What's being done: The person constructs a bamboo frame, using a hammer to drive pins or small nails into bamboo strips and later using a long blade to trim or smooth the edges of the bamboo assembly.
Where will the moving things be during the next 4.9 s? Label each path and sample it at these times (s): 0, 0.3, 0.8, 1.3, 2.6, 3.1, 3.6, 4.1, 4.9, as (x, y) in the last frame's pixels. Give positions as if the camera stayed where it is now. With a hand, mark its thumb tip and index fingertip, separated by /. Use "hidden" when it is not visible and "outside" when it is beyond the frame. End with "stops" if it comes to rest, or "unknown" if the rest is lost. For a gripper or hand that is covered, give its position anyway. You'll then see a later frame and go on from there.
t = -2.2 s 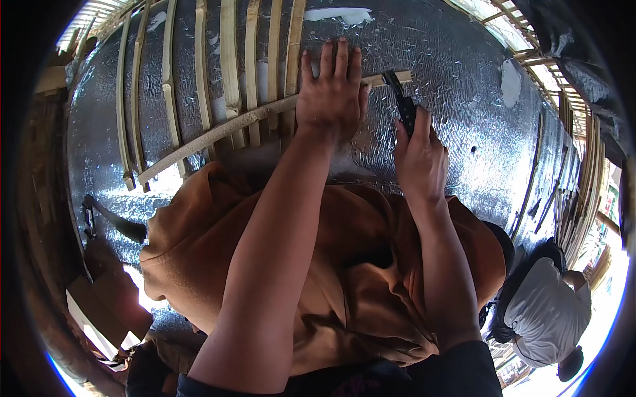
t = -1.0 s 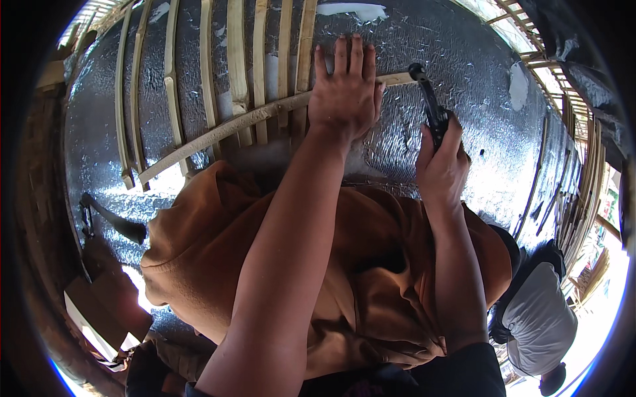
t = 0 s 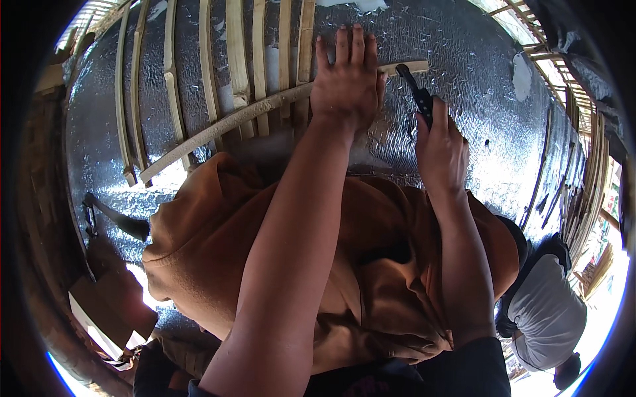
black claw hammer: (419, 94) (429, 100) (437, 93) (422, 94) (409, 95) (408, 93) (432, 86) (427, 85) (426, 87)
left hand: (380, 69)/(371, 33) (378, 68)/(367, 33) (379, 70)/(369, 34) (380, 70)/(369, 33) (365, 76)/(365, 32) (372, 71)/(366, 34) unknown
right hand: (421, 120)/(435, 103) (420, 121)/(439, 103) (423, 113)/(439, 103) (427, 121)/(440, 103) (424, 119)/(432, 92) (410, 115)/(423, 94) (425, 106)/(439, 99) (425, 106)/(435, 103) (422, 109)/(434, 104)

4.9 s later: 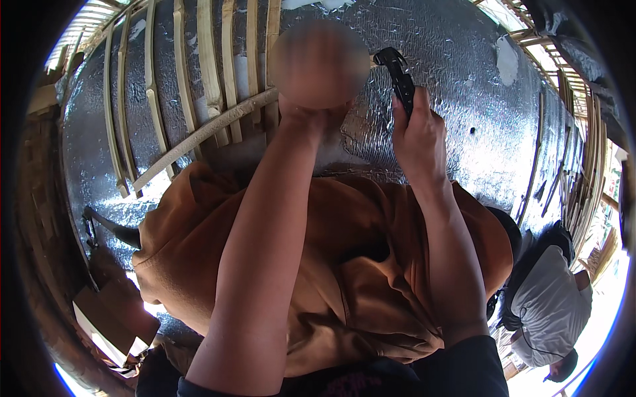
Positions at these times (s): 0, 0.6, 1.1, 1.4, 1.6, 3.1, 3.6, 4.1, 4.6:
black claw hammer: (400, 79) (416, 72) (398, 78) (418, 70) (398, 76) (433, 74) (423, 73) stops
right hand: (398, 103)/(410, 96) (404, 96)/(420, 87) (395, 102)/(409, 98) (404, 96)/(422, 86) (395, 101)/(411, 86) (423, 82)/(422, 92) (415, 85)/(415, 92) stops

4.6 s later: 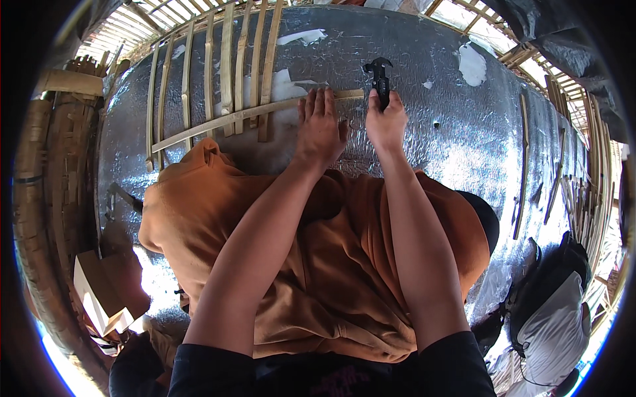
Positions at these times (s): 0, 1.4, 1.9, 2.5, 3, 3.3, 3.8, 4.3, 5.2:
black claw hammer: (382, 83) (377, 83) (356, 96) (360, 95) (357, 93) (359, 90) (361, 90) (362, 97) (358, 97)
right hand: (373, 92)/(378, 100) (372, 92)/(377, 100) (356, 113)/(370, 107) (360, 115)/(374, 109) (356, 113)/(370, 107) (356, 115)/(370, 108) (359, 111)/(368, 102) (361, 110)/(368, 113) (357, 111)/(366, 110)

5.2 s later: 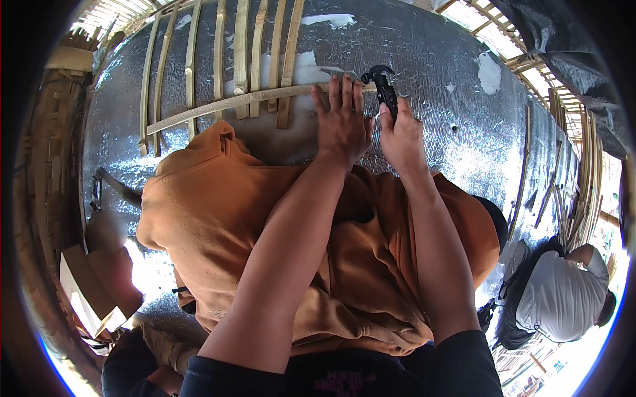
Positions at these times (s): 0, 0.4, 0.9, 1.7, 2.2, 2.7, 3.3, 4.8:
left hand: (369, 118)/(354, 83) (369, 119)/(366, 88) (370, 114)/(365, 82) stops

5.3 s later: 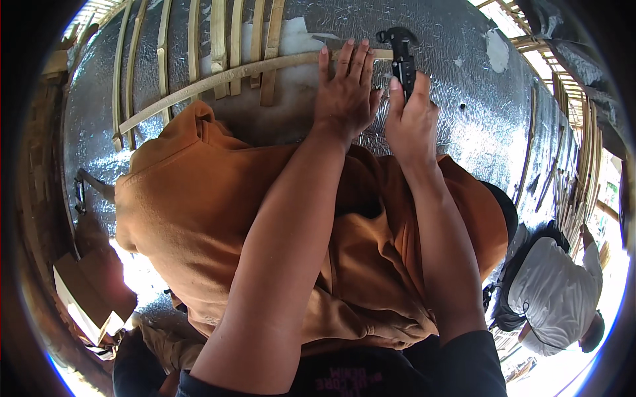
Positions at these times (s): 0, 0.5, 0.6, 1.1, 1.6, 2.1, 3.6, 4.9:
black claw hammer: (403, 62) (401, 61) (391, 66) (389, 66) (386, 64) (395, 61) (423, 55) (403, 54)
left hand: (377, 89)/(368, 50) (376, 87)/(368, 50) (375, 87)/(368, 50) (377, 89)/(367, 53) (374, 85)/(366, 50) (374, 86)/(368, 51) (379, 88)/(379, 50) (305, 56)/(313, 43)
right hand: (391, 82)/(407, 79) (389, 85)/(403, 76) (388, 87)/(402, 77) (389, 84)/(406, 77) (381, 87)/(399, 82) (385, 84)/(402, 74) (409, 67)/(416, 70) (393, 65)/(397, 73)

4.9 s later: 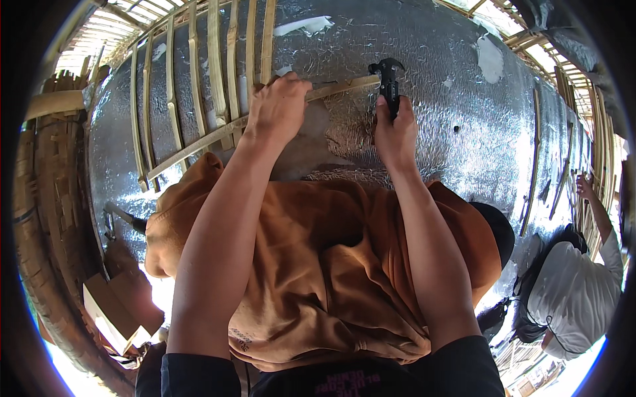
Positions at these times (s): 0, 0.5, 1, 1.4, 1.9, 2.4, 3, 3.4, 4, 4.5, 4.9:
black claw hammer: (390, 87) (389, 87) (390, 88) (388, 86) (353, 105) (355, 104) (346, 109) (346, 109) (362, 100) (386, 81) (396, 80)
left hand: (299, 103)/(304, 89) (303, 101)/(304, 93) (312, 107)/(311, 92) (305, 103)/(310, 87) (314, 100)/(311, 87) (309, 98)/(307, 92) (301, 97)/(310, 88) (305, 96)/(310, 88) (310, 99)/(311, 87) (335, 105)/(334, 83) (350, 85)/(350, 65)
right hand: (381, 100)/(387, 106) (380, 100)/(386, 108) (380, 100)/(386, 108) (379, 101)/(390, 103) (355, 121)/(371, 112) (357, 122)/(372, 112) (352, 127)/(370, 119) (352, 129)/(369, 119) (359, 117)/(372, 104) (375, 100)/(386, 96) (385, 94)/(393, 100)

